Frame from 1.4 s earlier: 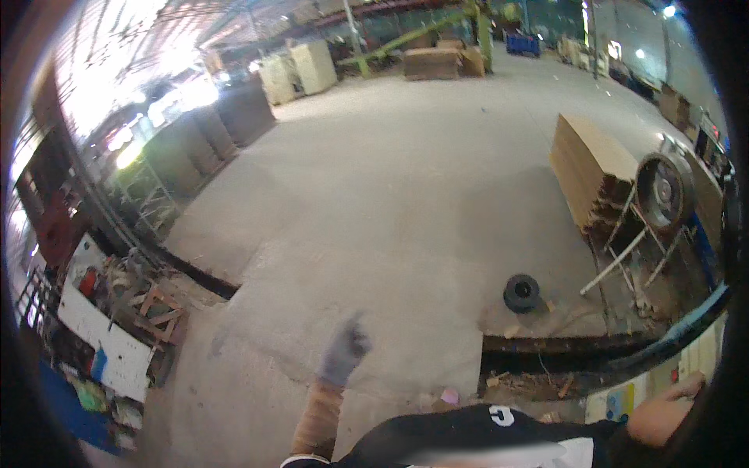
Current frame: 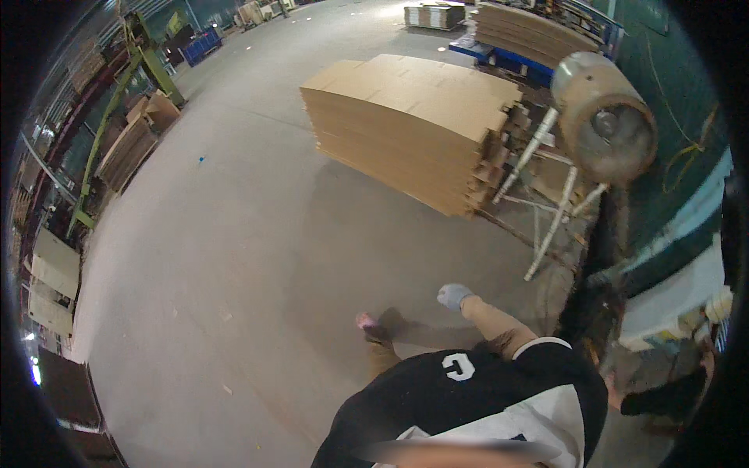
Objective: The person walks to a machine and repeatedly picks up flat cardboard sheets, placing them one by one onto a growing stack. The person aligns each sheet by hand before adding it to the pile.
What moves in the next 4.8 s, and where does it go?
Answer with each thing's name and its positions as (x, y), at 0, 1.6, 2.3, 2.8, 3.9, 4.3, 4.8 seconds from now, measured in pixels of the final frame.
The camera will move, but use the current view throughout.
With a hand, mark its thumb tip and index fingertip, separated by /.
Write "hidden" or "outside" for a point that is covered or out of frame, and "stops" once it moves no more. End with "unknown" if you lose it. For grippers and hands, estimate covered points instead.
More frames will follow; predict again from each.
left hand: (350, 398)/(354, 401) (260, 106)/(262, 109) (311, 82)/(310, 84) (395, 43)/(397, 46) (487, 2)/(489, 2) (499, 14)/(500, 16) (476, 9)/(474, 10)
right hand: (439, 300)/(440, 297) (367, 109)/(377, 110) (366, 88)/(370, 91) (413, 75)/(412, 80) (485, 74)/(487, 77) (531, 48)/(532, 53) (574, 39)/(577, 41)

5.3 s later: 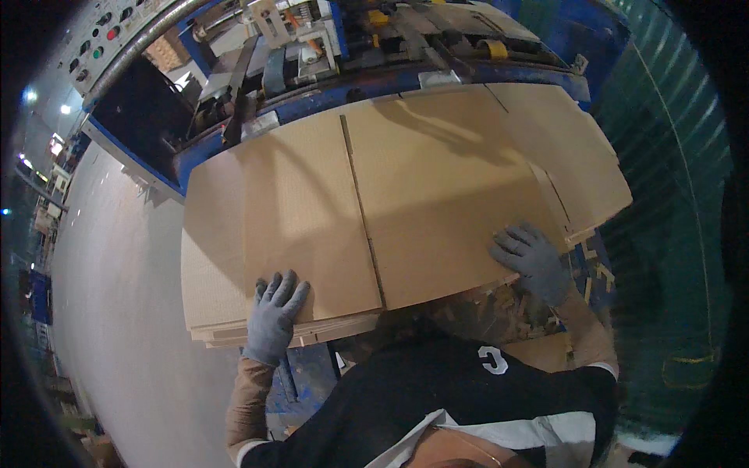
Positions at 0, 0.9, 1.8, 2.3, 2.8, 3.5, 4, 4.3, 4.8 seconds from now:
brown slotted cardboard sheet: (386, 205) (367, 191) (354, 155) (352, 114) (318, 74) hidden hidden hidden hidden
brown slotted cardboard sheet: (573, 170) (573, 170) (573, 170) (573, 170) (353, 201) (376, 197) (389, 201) (383, 200) (369, 174)
left hand: (288, 309)/(301, 282) (235, 197)/(235, 208) (262, 248)/(267, 224) (270, 178)/(274, 153) (215, 261)/(194, 277) (179, 309)/(180, 294) (192, 301)/(185, 293) (317, 289)/(328, 265) (294, 266)/(298, 238)
right hand: (514, 266)/(495, 248) (510, 137)/(513, 141) (492, 222)/(487, 177) (458, 145)/(461, 125) (486, 176)/(481, 156) (620, 192)/(620, 187) (591, 215)/(595, 199) (483, 271)/(478, 261) (473, 238)/(471, 197)

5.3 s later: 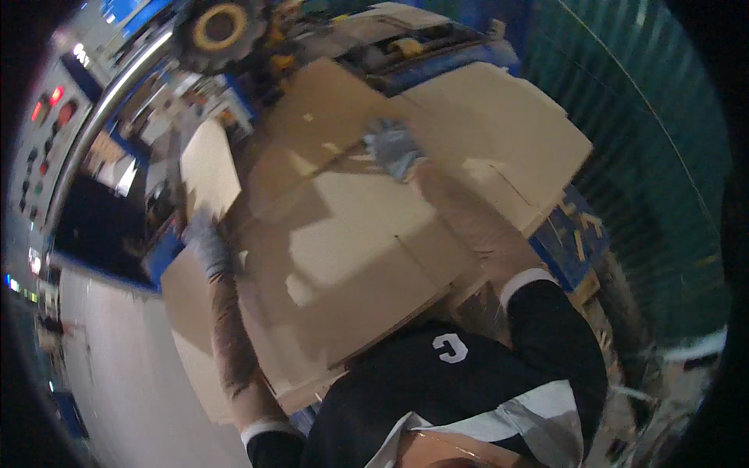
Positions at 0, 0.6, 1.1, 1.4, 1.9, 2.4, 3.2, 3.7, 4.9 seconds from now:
brown slotted cardboard sheet: (363, 234) (371, 216) (331, 256) (322, 273) (325, 251) (327, 237) (290, 162) (302, 72) hidden
brown slotted cardboard sheet: hidden hidden hidden hidden (483, 142) (483, 142) (483, 142) (391, 196) (359, 217)
left hand: (221, 222)/(208, 201) (192, 403)/(194, 403) (222, 422)/(218, 411) (219, 415)/(216, 405) (226, 383)/(207, 374) (287, 356)/(288, 331) (222, 244)/(212, 220) (197, 372)/(185, 377) (171, 420)/(173, 408)
right hand: (367, 156)/(368, 139) (573, 146)/(570, 145) (626, 120)/(625, 89) (607, 129)/(608, 100) (482, 255)/(467, 251) (449, 271)/(433, 258) (392, 158)/(388, 132) (575, 135)/(583, 136) (577, 124)/(578, 114)

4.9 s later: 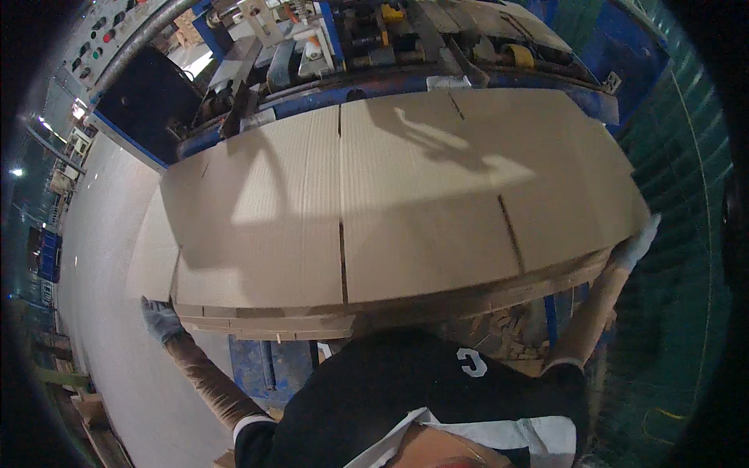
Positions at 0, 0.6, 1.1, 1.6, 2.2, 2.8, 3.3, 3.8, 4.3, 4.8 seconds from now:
brown slotted cardboard sheet: (392, 199) (263, 254) (327, 218) (332, 145) (371, 87) hidden hidden hidden hidden hidden
brown slotted cardboard sheet: hidden (530, 201) (530, 201) (530, 201) (530, 201) (334, 214) (300, 227) (329, 204) (343, 125) (356, 93)
left hand: (139, 298)/(146, 287) (172, 309)/(171, 292) (251, 302)/(263, 284) (243, 227)/(245, 202) (208, 211)/(192, 200) (161, 300)/(154, 298) (225, 295)/(217, 276) (262, 290)/(272, 266) (268, 188)/(263, 162) (237, 190)/(213, 170)
right hand: (643, 217)/(648, 208) (454, 333)/(447, 311) (429, 316)/(426, 279) (462, 221)/(467, 170) (515, 165)/(532, 156) (613, 231)/(621, 222) (478, 315)/(470, 295) (446, 287)/(445, 256) (427, 192)/(433, 156) (435, 163)/(446, 139)

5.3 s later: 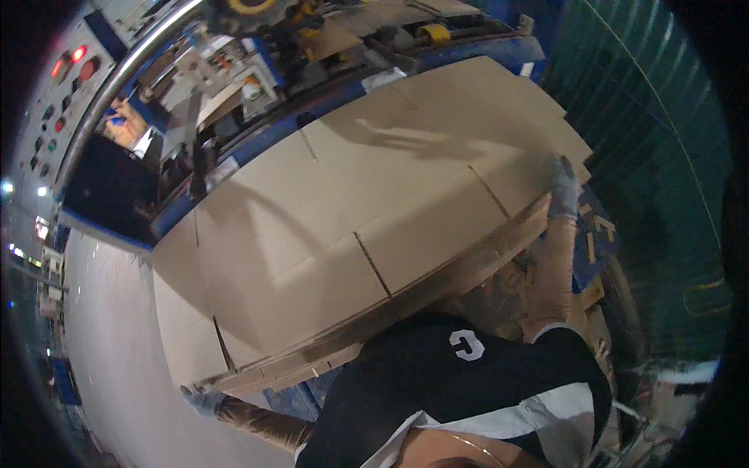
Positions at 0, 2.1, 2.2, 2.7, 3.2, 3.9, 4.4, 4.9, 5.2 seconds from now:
brown slotted cardboard sheet: (345, 205) (329, 47) (329, 47) hidden hidden hidden hidden hidden hidden
brown slotted cardboard sheet: hidden (349, 198) (353, 197) (349, 209) (354, 225) (326, 176) (295, 107) hidden hidden
brown slotted cardboard sheet: hidden hidden hidden hidden (515, 126) (515, 126) (515, 126) (347, 198) (337, 219)
left hand: (179, 383)/(182, 382) (178, 323)/(167, 335) (180, 339)/(174, 353) (175, 370)/(174, 367) (247, 358)/(235, 341) (251, 298)/(246, 269) (215, 223)/(187, 207) (178, 362)/(178, 372) (181, 370)/(174, 365)
right hand: (556, 160)/(559, 154) (530, 145)/(537, 130) (542, 153)/(552, 142) (574, 146)/(579, 135) (480, 266)/(470, 255) (448, 203)/(437, 162) (407, 131)/(412, 106) (548, 174)/(552, 159) (572, 136)/(577, 121)

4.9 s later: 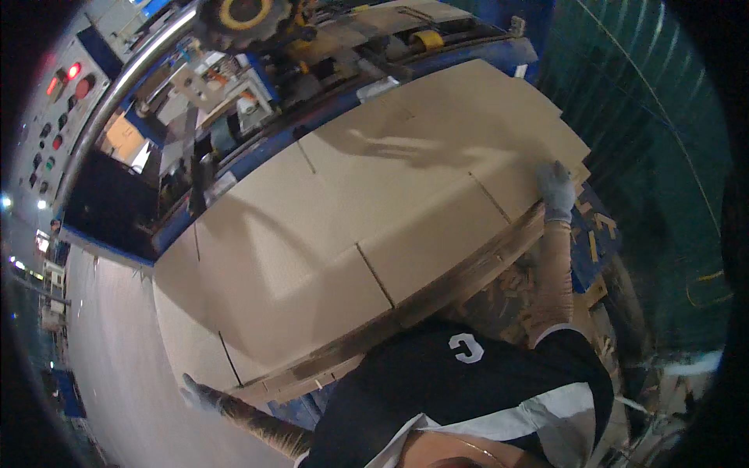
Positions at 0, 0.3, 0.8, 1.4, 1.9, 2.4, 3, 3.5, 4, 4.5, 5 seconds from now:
brown slotted cardboard sheet: (345, 211) (335, 233) (332, 245) (314, 190) (288, 114) hidden hidden hidden hidden hidden hidden
brown slotted cardboard sheet: hidden hidden (506, 139) (506, 139) (506, 139) (345, 212) (340, 238) (338, 230) (313, 187) (296, 140) (291, 123)
left hand: (183, 376)/(183, 385) (186, 384)/(179, 378) (283, 358)/(279, 333) (268, 309)/(256, 278) (219, 246)/(185, 236) (183, 369)/(190, 391) (186, 376)/(182, 367) (293, 342)/(293, 315) (266, 297)/(258, 268) (241, 224)/(210, 210) (201, 358)/(196, 380)
right hand: (546, 177)/(549, 162) (567, 138)/(572, 123) (468, 288)/(449, 277) (454, 205)/(447, 169) (433, 138)/(434, 116) (542, 170)/(557, 162) (598, 129)/(600, 108) (463, 282)/(448, 274) (440, 214)/(426, 173) (393, 152)/(395, 126) (387, 147)/(390, 117)

